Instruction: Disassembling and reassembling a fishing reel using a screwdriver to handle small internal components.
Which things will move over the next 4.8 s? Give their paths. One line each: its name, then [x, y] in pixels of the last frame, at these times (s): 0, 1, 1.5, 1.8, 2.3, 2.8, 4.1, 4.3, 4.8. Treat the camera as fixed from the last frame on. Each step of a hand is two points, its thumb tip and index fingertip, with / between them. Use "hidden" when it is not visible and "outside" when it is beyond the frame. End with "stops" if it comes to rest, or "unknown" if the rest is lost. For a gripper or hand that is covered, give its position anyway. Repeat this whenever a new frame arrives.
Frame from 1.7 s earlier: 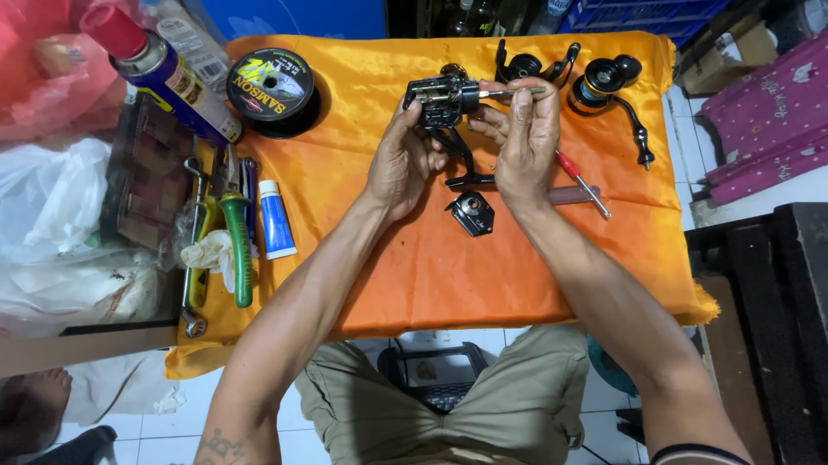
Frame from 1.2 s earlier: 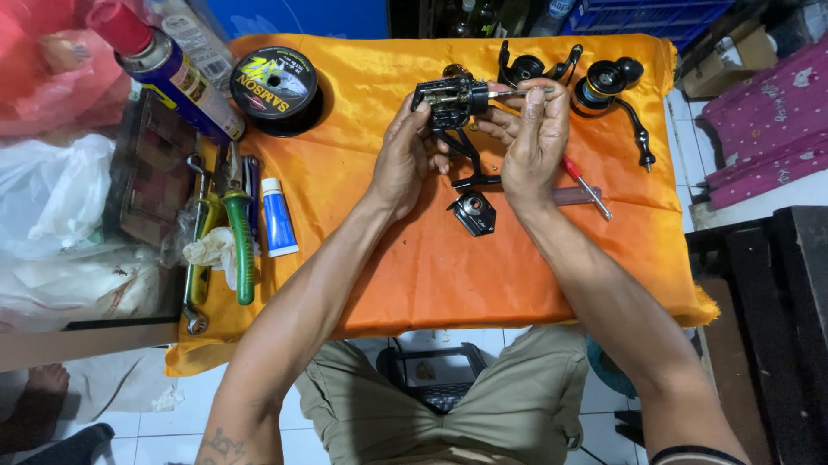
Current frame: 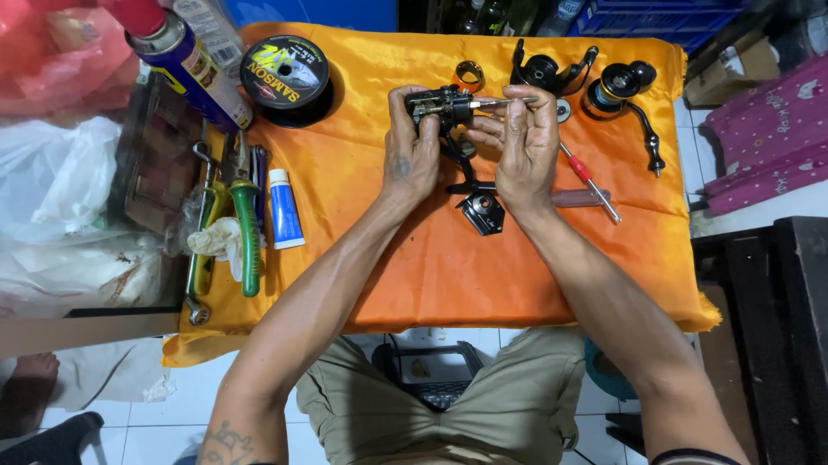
black fishing reel body: [440, 108] [458, 109] [461, 114] [460, 112] [458, 112] [423, 93] [421, 105] [429, 109] [429, 112]
left hand: [428, 117]/[425, 99] [438, 107]/[457, 98] [442, 110]/[457, 98] [439, 107]/[455, 94] [434, 103]/[452, 91] [400, 77]/[411, 78] [407, 92]/[434, 81] [412, 95]/[435, 86] [411, 99]/[437, 89]
right hand: [514, 105]/[507, 94] [547, 87]/[536, 77] [543, 80]/[531, 75] [543, 79]/[529, 80] [535, 81]/[526, 79] [506, 97]/[492, 97] [490, 134]/[478, 155] stops

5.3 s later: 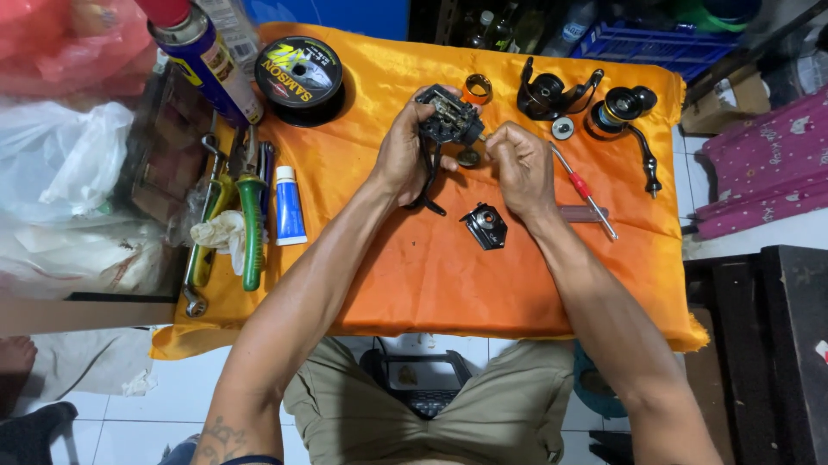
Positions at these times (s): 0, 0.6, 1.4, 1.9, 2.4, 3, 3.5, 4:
black fishing reel body: [448, 118] [447, 116] [439, 134] [438, 152] [438, 156] [437, 143] [382, 91] [435, 98]
left hand: [432, 105]/[460, 95] [415, 81]/[457, 93] [424, 101]/[455, 105] [428, 105]/[464, 113] [442, 109]/[471, 118] [428, 104]/[458, 110] [348, 79]/[374, 49] [398, 69]/[464, 76]
right hand: [500, 145]/[488, 160] [491, 132]/[489, 141] [474, 142]/[476, 136] [456, 163]/[471, 138] [449, 170]/[460, 141] [448, 168]/[465, 128] [444, 187]/[451, 143] [531, 107]/[535, 75]

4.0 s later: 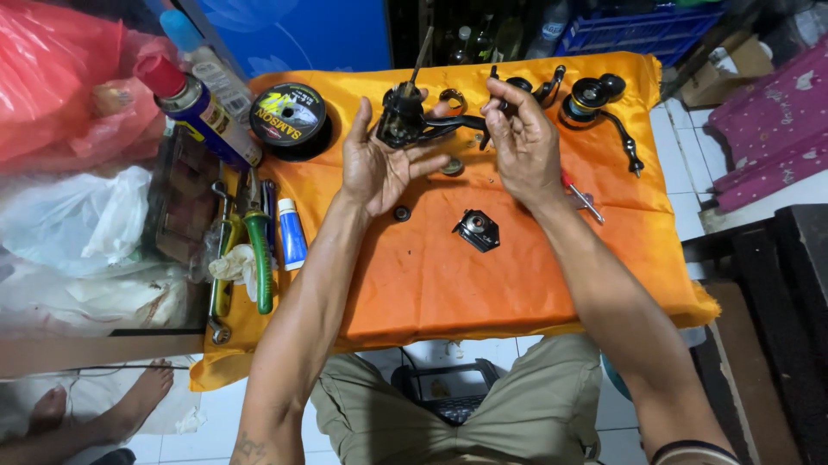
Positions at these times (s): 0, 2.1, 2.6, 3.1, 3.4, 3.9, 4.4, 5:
black fishing reel body: [404, 119] [394, 150] [395, 139] [399, 145] [400, 146] [406, 142] stops
left hand: [367, 99]/[429, 94] [367, 109]/[403, 120] [382, 104]/[400, 123] [389, 112]/[395, 127] [388, 114]/[394, 128] [392, 112]/[393, 129] [405, 113]/[404, 135] [400, 109]/[406, 129]
right hand: [490, 113]/[490, 84] [410, 95]/[419, 89] [412, 147]/[415, 133] [410, 149]/[416, 145] [410, 151]/[414, 144] [419, 147]/[419, 135] [424, 143]/[435, 134] [424, 142]/[442, 121]

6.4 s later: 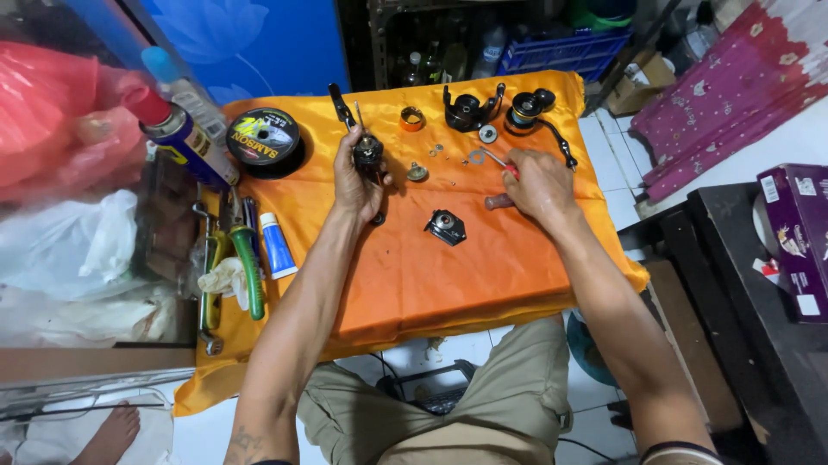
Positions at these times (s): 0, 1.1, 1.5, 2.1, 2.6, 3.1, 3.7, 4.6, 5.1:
black fishing reel body: [367, 154] [368, 154] [364, 154] [370, 155] [372, 158] [371, 156] [370, 153] [374, 152] [354, 163]
screwdriver shaft with red grip: [512, 171] [522, 160] [478, 182] [424, 197] [414, 201] [410, 201] [418, 205] [474, 199] [478, 208]
flat metal retaining ring: [476, 158] [488, 135] [433, 150] [375, 155] hidden hidden hidden hidden hidden
left hand: [356, 123]/[369, 137] [358, 120]/[375, 138] [351, 124]/[366, 140] [361, 131]/[367, 141] [360, 137]/[360, 140] [361, 135]/[359, 137] [355, 128]/[367, 140] [354, 131]/[371, 138] [336, 137]/[382, 126]
right hand: [504, 173]/[508, 168] [508, 161]/[507, 146] [466, 184]/[455, 167] [413, 197]/[400, 176] [410, 205]/[398, 179] [406, 202]/[397, 173] [405, 202]/[399, 175] [466, 206]/[466, 194] [468, 213]/[466, 191]

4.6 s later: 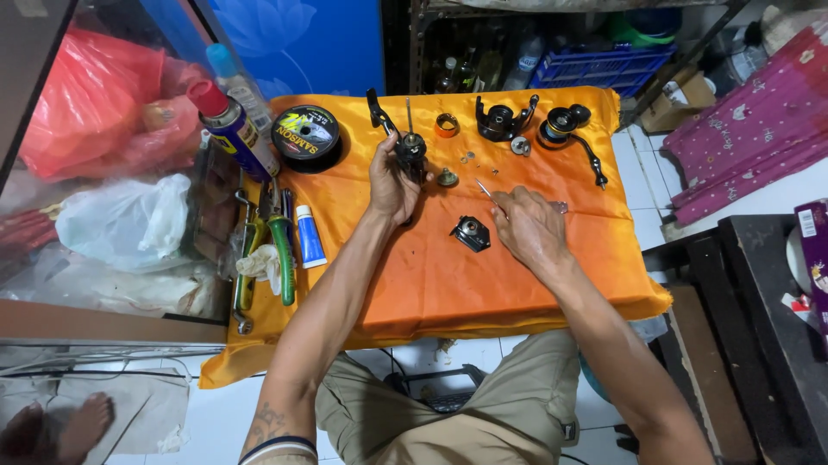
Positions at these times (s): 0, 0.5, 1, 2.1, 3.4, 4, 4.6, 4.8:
black fishing reel body: [410, 154] [390, 162] [384, 176] [387, 172] [394, 173] [398, 177] stops
screwdriver shaft with red grip: [502, 207] [506, 215] [505, 208] [433, 262] [459, 246] [454, 202] [447, 198] [450, 196]
left hand: [393, 132]/[408, 140] [376, 136]/[420, 129] [363, 139]/[438, 138] [347, 128]/[442, 138] [371, 161]/[438, 137] [378, 157]/[448, 135] [382, 161]/[440, 138] [380, 159]/[441, 134]
right hand: [494, 213]/[494, 200] [496, 220]/[495, 198] [496, 212]/[500, 205] [419, 257]/[417, 256] [439, 247]/[437, 237] [416, 202]/[420, 196] [410, 195]/[411, 187] [414, 186]/[416, 179]

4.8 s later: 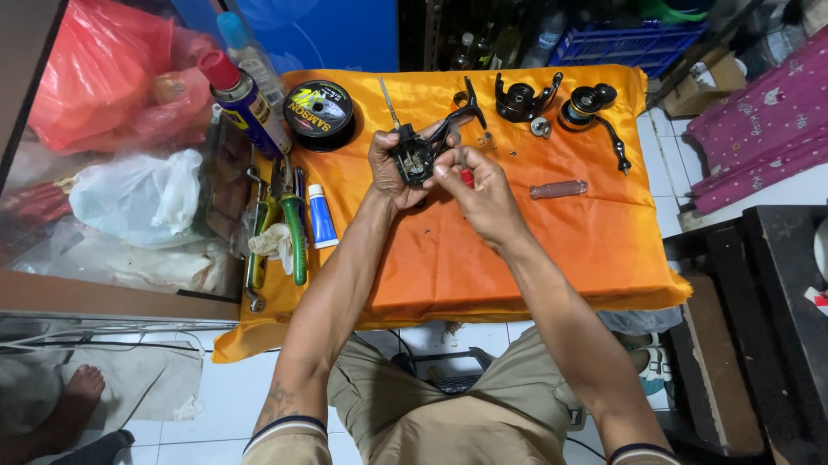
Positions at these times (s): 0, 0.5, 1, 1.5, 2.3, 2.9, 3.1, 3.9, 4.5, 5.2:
screwdriver shaft with red grip: [467, 177] [483, 169] [462, 222] [474, 221] [466, 188] [461, 187] [460, 182] [459, 188] [474, 193] [478, 213]
left hand: [395, 137]/[459, 112] [393, 141]/[456, 113] [387, 137]/[453, 112] [391, 139]/[454, 115] [395, 138]/[455, 111] [405, 142]/[461, 113] [405, 140]/[457, 110] [406, 136]/[461, 114] [388, 105]/[436, 93] [390, 105]/[416, 130]
right hand: [430, 166]/[432, 158] [461, 150]/[460, 151] [442, 227]/[442, 222] [457, 232]/[450, 220] [451, 185]/[436, 172] [450, 183]/[436, 175] [450, 179]/[437, 177] [447, 184]/[435, 175] [454, 186]/[440, 168] [461, 213]/[456, 211]

